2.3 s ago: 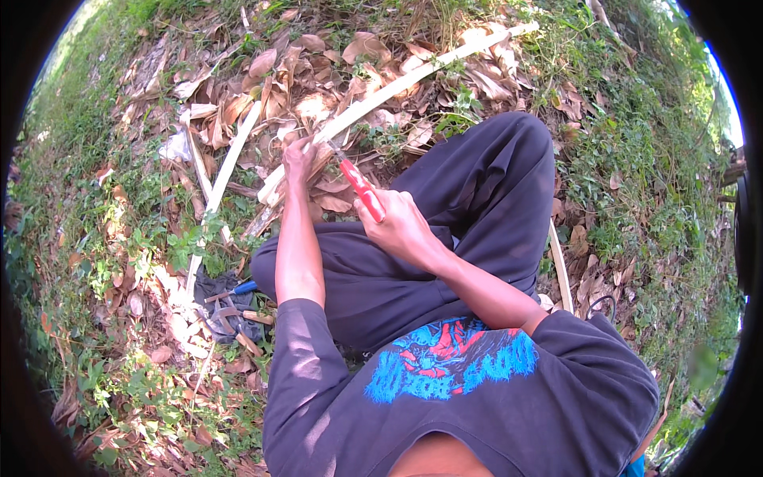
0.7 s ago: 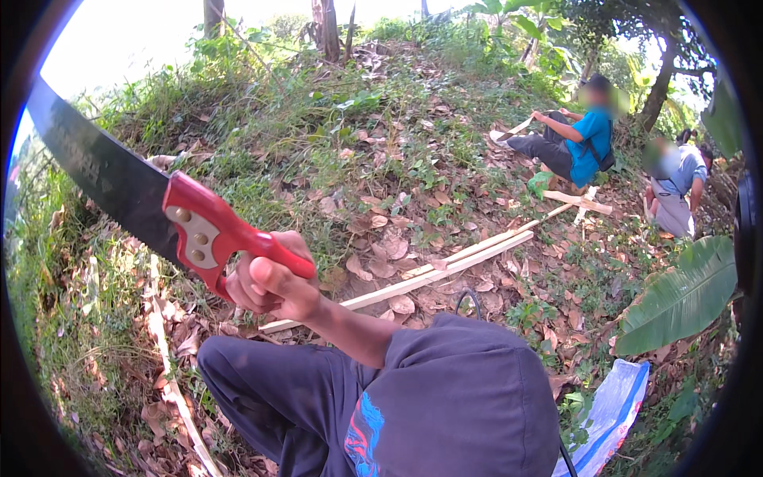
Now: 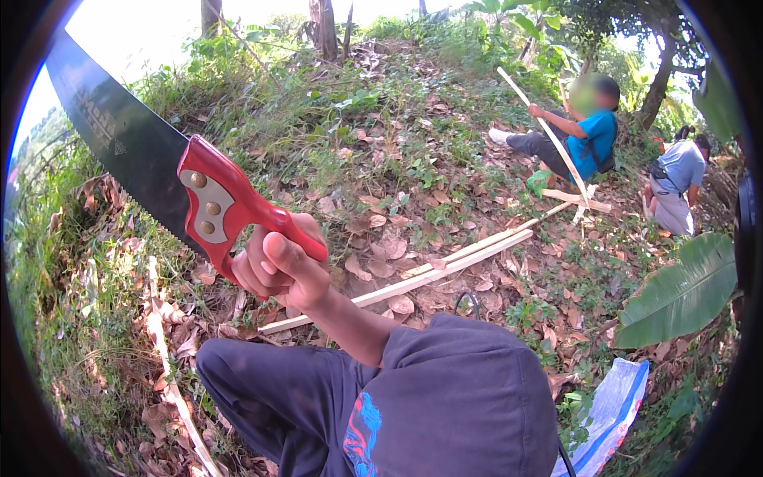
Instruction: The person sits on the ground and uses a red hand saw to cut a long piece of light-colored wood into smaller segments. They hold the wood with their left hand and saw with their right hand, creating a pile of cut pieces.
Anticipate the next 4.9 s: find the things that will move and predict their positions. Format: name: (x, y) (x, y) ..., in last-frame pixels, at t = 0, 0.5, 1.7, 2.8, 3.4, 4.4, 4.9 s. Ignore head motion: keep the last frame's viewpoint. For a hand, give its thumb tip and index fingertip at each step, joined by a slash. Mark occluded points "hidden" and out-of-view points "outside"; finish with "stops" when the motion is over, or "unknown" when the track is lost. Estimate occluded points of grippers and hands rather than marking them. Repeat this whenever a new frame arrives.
red-handled hand saw: (191, 188) (176, 203) (214, 472) outside outside outside (211, 450)
long pale wood strip: (170, 376) (170, 376) (190, 423) (193, 426) (193, 426) (193, 426) (186, 421)
left hand: (218, 464)/(214, 463) (219, 466)/(214, 464) outside outside/(226, 476) outside/(223, 476) outside outside
right hand: (283, 236)/(275, 272) (260, 237)/(260, 275) (227, 470)/(238, 467) outside/(258, 475) outside outside (245, 452)/(253, 449)

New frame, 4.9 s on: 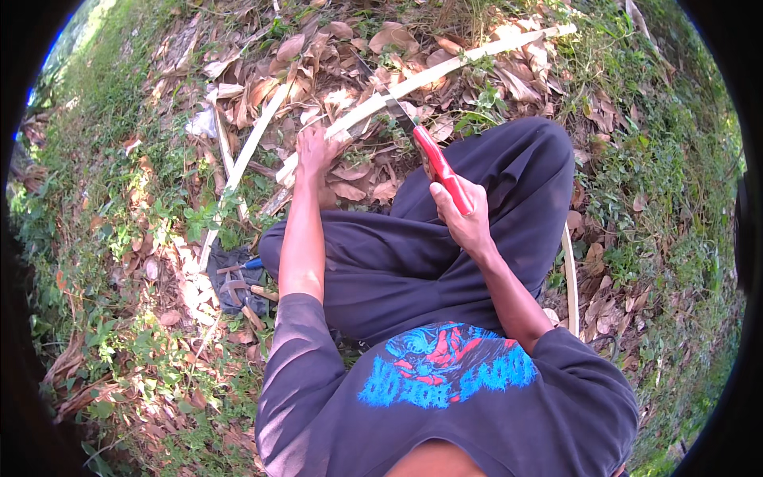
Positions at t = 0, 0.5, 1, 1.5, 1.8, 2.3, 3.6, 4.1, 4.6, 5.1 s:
red-handled hand saw: (420, 134) (453, 124) (460, 121) (452, 127) (450, 131) (448, 138) (416, 159) (387, 161) (394, 154) (382, 150)
long pale wood strip: (417, 80) (440, 73) (438, 75) (443, 73) (443, 73) (431, 75) (403, 88) (400, 90) stops
short pale wood piece: (308, 153) (310, 148) (312, 127) (308, 105) (315, 123) (325, 131) (352, 124) (349, 131) (351, 129) (346, 134)
medium-length split wood slat: (293, 186) (307, 166) (322, 146) (331, 139) (331, 139) (336, 144) (338, 148) stops
left hand: (340, 143)/(326, 130) (333, 157)/(321, 123) (312, 139)/(308, 130) (308, 133)/(299, 117) (319, 154)/(308, 133) (324, 150)/(320, 133) (341, 134)/(340, 118) (345, 131)/(348, 125) (345, 130)/(348, 121) (350, 131)/(354, 118)
right hand: (433, 186)/(438, 195) (457, 179)/(465, 195) (462, 172)/(466, 189) (462, 176)/(466, 195) (457, 183)/(462, 201) (459, 186)/(464, 204) (437, 200)/(441, 211) (409, 198)/(416, 211) (412, 186)/(419, 202) (406, 185)/(411, 197)

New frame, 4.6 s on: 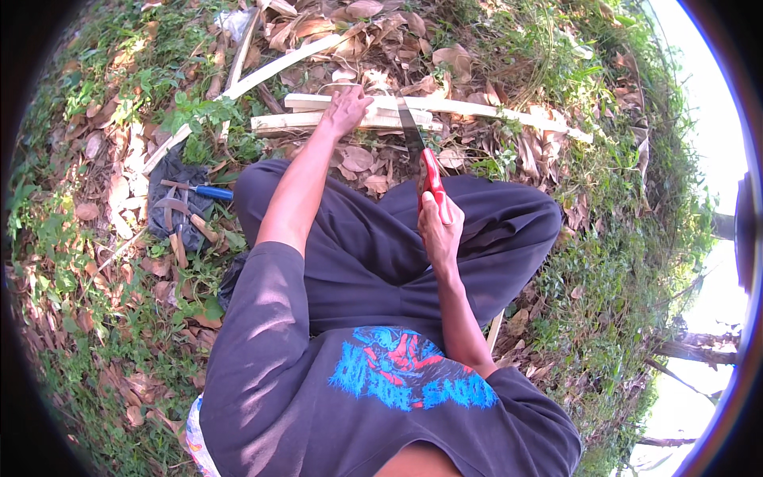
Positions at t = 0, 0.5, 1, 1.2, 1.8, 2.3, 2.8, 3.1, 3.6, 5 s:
red-handled hand saw: (424, 157) (421, 148) (421, 155) (418, 154) (421, 164) (421, 171) (422, 174) (421, 161) (421, 168) (424, 176)
left hand: (364, 108)/(370, 102) (367, 112)/(378, 103) (374, 121)/(382, 103) (373, 121)/(383, 103) (372, 122)/(381, 106) stops
right hand: (426, 194)/(423, 209) (427, 190)/(423, 203) (423, 190)/(421, 206) (419, 192)/(417, 207) (423, 207)/(423, 222) (422, 215)/(422, 231) (422, 219)/(424, 236) (424, 205)/(426, 223) (422, 212)/(425, 229) (424, 225)/(428, 238)

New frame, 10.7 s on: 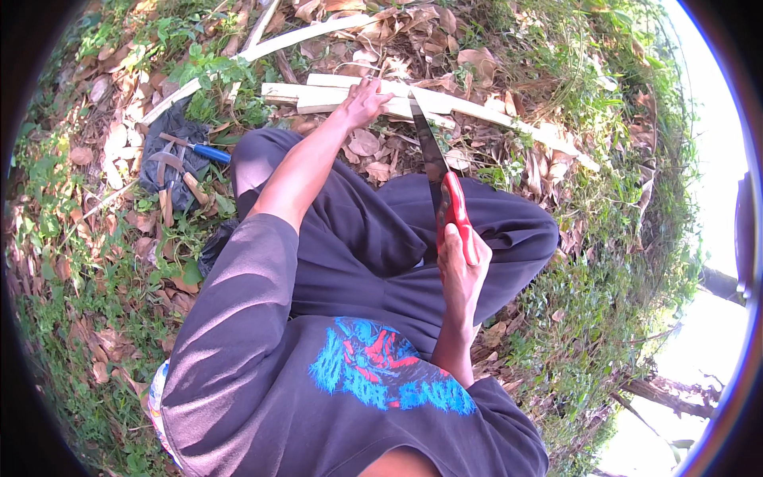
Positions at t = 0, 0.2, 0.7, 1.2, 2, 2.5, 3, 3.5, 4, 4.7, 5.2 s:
red-handled hand saw: (444, 176) (467, 189) (488, 184) (478, 179) (458, 160) (448, 166) stops
short pale wood piece: (376, 100) (377, 89) (377, 95) (381, 91) (390, 90) (371, 90) stops
left hand: (384, 111)/(392, 97) (387, 99)/(400, 87) (377, 100)/(388, 86) (395, 108)/(403, 93) (387, 104)/(394, 91) (391, 97)/(393, 80) (379, 102)/(379, 87) (271, 106)/(271, 93) (243, 257)/(248, 252) (256, 238)/(254, 243) (245, 240)/(242, 239)
right hand: (450, 225)/(445, 243) (473, 241)/(464, 253) (489, 238)/(479, 248) (471, 236)/(462, 243) (449, 206)/(444, 222) (454, 199)/(450, 217) (459, 199)/(457, 217) stops

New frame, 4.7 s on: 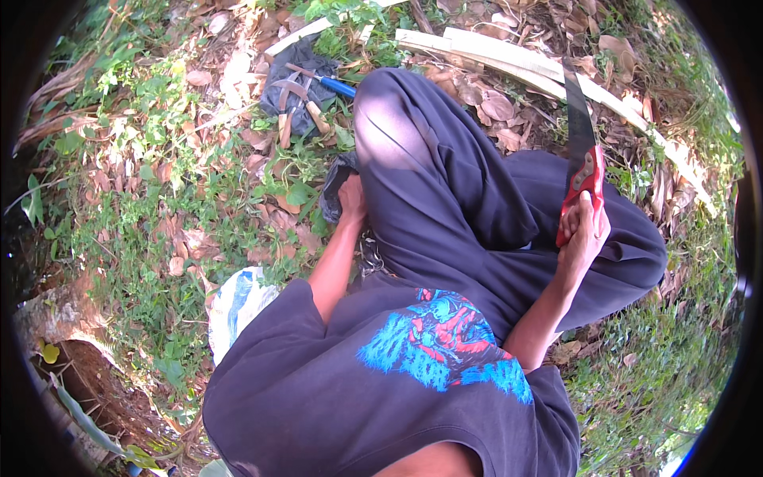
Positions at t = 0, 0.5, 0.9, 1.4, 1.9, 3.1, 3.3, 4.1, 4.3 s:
left hand: (372, 175)/(370, 180) (360, 175)/(358, 174) (369, 168)/(367, 161) (371, 187)/(369, 178) (374, 194)/(372, 181) (378, 185)/(375, 186) (366, 183)/(362, 187) (336, 182)/(344, 183) (329, 174)/(342, 179)

